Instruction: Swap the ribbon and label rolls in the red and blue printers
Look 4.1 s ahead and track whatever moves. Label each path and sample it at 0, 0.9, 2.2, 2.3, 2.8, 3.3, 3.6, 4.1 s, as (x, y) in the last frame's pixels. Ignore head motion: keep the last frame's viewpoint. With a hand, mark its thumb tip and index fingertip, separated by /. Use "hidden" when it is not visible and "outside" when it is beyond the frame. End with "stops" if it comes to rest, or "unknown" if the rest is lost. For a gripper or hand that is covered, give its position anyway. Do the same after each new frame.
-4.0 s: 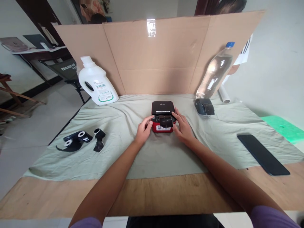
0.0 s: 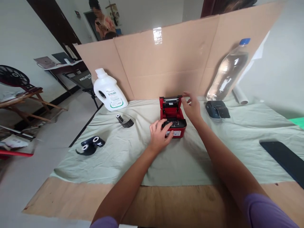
left hand: (172, 132)/(172, 124) (166, 130)/(166, 123) (164, 131)/(165, 123) (163, 129)/(164, 123) (162, 118)/(163, 109) stops
right hand: (183, 100)/(183, 94) (182, 118)/(180, 108) stops

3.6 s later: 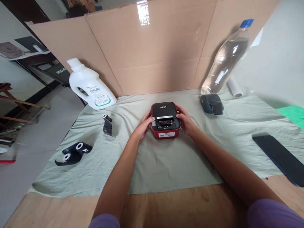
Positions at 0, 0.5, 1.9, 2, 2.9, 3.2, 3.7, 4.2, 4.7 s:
red and black label printer: (165, 120) (166, 122) (166, 121) (166, 121) (166, 123) (167, 123) (110, 107) (107, 110) (106, 113)
thin black ribbon roll with white core: (107, 119) (107, 119) (106, 118) (107, 118) (110, 153) (104, 140) stops
left hand: (156, 119)/(154, 107) (155, 119)/(154, 107) (112, 113)/(106, 108) (111, 119)/(105, 113) (115, 134)/(108, 124) (160, 121)/(160, 116) (98, 107)/(103, 107) (93, 108)/(96, 107) (183, 162)/(185, 148)
right hand: (176, 116)/(173, 106) (176, 116)/(173, 106) (177, 114)/(173, 107) (177, 115)/(173, 107) (179, 116)/(174, 109) (170, 137)/(173, 116) unknown

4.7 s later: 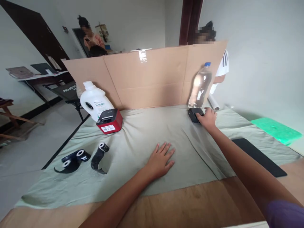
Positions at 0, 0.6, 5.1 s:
small dark blue printer: (196, 115) (171, 122) (161, 134)
left hand: (175, 162)/(177, 150) (176, 169)/(175, 153) unknown
right hand: (196, 114)/(204, 109) (168, 129)/(181, 116) (170, 133)/(168, 133)

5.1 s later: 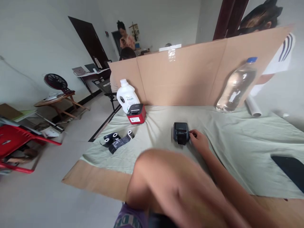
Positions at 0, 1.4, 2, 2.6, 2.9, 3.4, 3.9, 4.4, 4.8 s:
black label roll with white end: hidden hidden hidden hidden hidden hidden (182, 127) (146, 130) (140, 139)

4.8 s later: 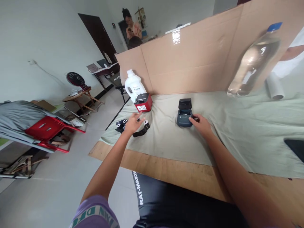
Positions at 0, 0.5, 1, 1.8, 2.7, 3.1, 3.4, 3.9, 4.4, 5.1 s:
thin black ribbon roll with white core: (138, 120) (138, 121) (170, 106) (186, 111) (185, 111) (181, 111) (181, 110) (185, 105) (183, 110) (186, 123)
left hand: (142, 118)/(141, 114) (137, 121)/(135, 116) (169, 109)/(168, 102) (181, 124)/(187, 122) (180, 124)/(186, 121) (181, 124)/(185, 121) (181, 124)/(185, 121) (180, 124)/(187, 119) (181, 124)/(188, 120) (182, 125)/(189, 121)
right hand: (190, 118)/(191, 116) (190, 118)/(191, 117) (177, 106)/(176, 105) (187, 111)/(185, 109) (189, 110)/(186, 107) (186, 110)/(182, 107) (186, 111)/(182, 107) (188, 107)/(185, 103) (187, 111)/(184, 108) (183, 108)/(181, 108)

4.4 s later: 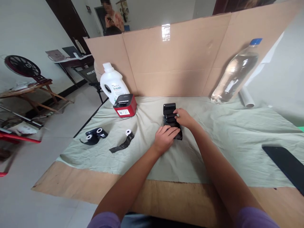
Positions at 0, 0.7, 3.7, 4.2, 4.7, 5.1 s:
small dark blue printer: (171, 122) (172, 124) (172, 126) (220, 110) (224, 111) (224, 111)
thin black ribbon roll with white core: (172, 117) (177, 133) hidden hidden hidden hidden
left hand: (171, 134)/(179, 130) (172, 135)/(180, 131) (172, 118)/(167, 116) (218, 102)/(212, 100) (214, 106)/(208, 105) (121, 101)/(118, 96)

